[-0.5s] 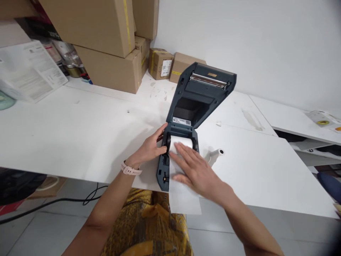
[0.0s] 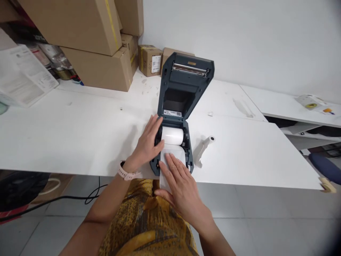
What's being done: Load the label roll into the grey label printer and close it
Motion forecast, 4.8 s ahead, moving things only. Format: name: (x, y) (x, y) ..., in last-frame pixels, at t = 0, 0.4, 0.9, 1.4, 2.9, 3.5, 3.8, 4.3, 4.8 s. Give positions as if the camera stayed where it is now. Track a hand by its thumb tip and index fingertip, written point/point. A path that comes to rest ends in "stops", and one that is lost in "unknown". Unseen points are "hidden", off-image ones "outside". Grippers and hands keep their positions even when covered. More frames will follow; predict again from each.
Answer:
grey label printer with hinged lid: (175, 119) (175, 119) (175, 119) (174, 116) (174, 142) (172, 144) (173, 144) (175, 139) (179, 128)
left hand: (165, 140)/(166, 118) (184, 167)/(187, 150) (185, 180)/(188, 156) (185, 206)/(191, 178) (175, 184)/(168, 199) (149, 179)/(151, 192) (162, 170)/(151, 144) (155, 163)/(149, 136) (149, 126)/(144, 110)
right hand: (155, 190)/(159, 162) (152, 192)/(160, 165) (159, 209)/(159, 180) (241, 39)/(211, 48) (200, 168)/(181, 163) (176, 161)/(175, 157) (187, 166)/(183, 151) unknown

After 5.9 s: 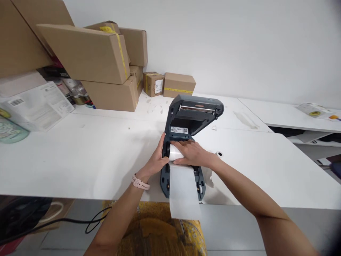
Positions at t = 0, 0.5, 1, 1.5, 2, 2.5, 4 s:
large white label roll: (177, 152) (180, 154) (180, 154) (177, 153) (222, 148) (206, 145) (202, 146)
small white paper roll: (218, 155) (218, 155) (218, 155) hidden hidden hidden (180, 158)
right hand: (174, 162)/(171, 143) (177, 154)/(171, 146) (173, 112)/(168, 123) (175, 159)/(167, 140) (227, 162)/(202, 124) (203, 151)/(201, 131) (175, 161)/(175, 158)

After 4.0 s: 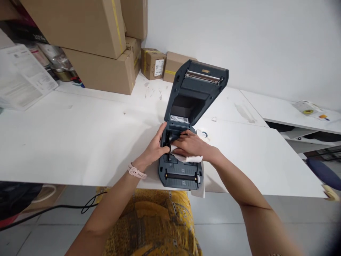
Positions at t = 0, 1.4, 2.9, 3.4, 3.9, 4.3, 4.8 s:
left hand: (170, 148)/(167, 121) (171, 148)/(169, 122) (175, 147)/(169, 122) (176, 148)/(169, 122) (177, 148)/(170, 122) (178, 153)/(170, 125) (179, 226)/(189, 220)
right hand: (174, 151)/(173, 147) (181, 186)/(173, 173) (178, 197)/(168, 184) (178, 203)/(168, 187) (182, 205)/(171, 187) (231, 180)/(219, 153) (278, 83)/(222, 73)

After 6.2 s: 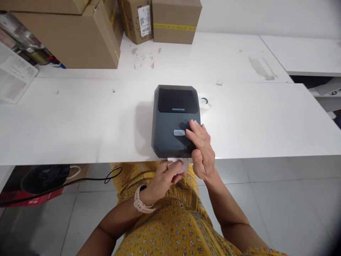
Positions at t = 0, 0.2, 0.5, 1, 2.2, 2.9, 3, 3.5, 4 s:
grey label printer with hinged lid: (176, 122) (177, 121) (176, 121) (178, 112) (175, 94) stops
large white label roll: (205, 103) (205, 103) (205, 103) (205, 103) (205, 103) (205, 103) (205, 103) (204, 105) (190, 100)
small white paper roll: (174, 123) (174, 123) (174, 123) (174, 123) (173, 123) (218, 119) (215, 119) (212, 121) (212, 121)
left hand: (184, 158)/(182, 176) (181, 166)/(182, 183) (143, 157)/(155, 160) (148, 103)/(142, 84) (162, 118)/(149, 91) stops
right hand: (195, 151)/(187, 130) (189, 149)/(179, 131) (175, 148)/(173, 136) (220, 118)/(234, 52) (168, 124)/(162, 118) (218, 124)/(219, 116) (217, 125)/(215, 113) (202, 115)/(197, 98) (183, 112)/(179, 93)

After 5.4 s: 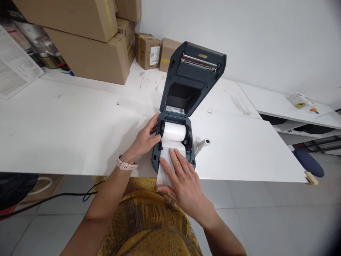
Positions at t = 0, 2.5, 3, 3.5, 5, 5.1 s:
grey label printer with hinged lid: (177, 117) hidden (178, 132) (178, 141) stops

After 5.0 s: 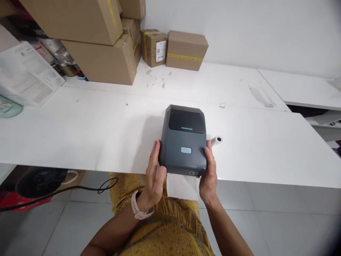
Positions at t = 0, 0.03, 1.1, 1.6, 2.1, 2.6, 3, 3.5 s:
grey label printer with hinged lid: (184, 140) (184, 140) (183, 116) stops
large white label roll: hidden hidden (181, 132) (179, 130) (234, 127) (214, 125) (211, 120) (207, 121)
left hand: (162, 167)/(157, 144) (161, 167)/(157, 144) (171, 136)/(167, 111) (166, 135)/(166, 118) stops
right hand: (208, 175)/(204, 148) (208, 175)/(202, 148) (233, 35)/outside (176, 139)/(173, 120) (232, 138)/(225, 99) (211, 128)/(213, 111) (205, 127)/(209, 111) (205, 127)/(211, 110)

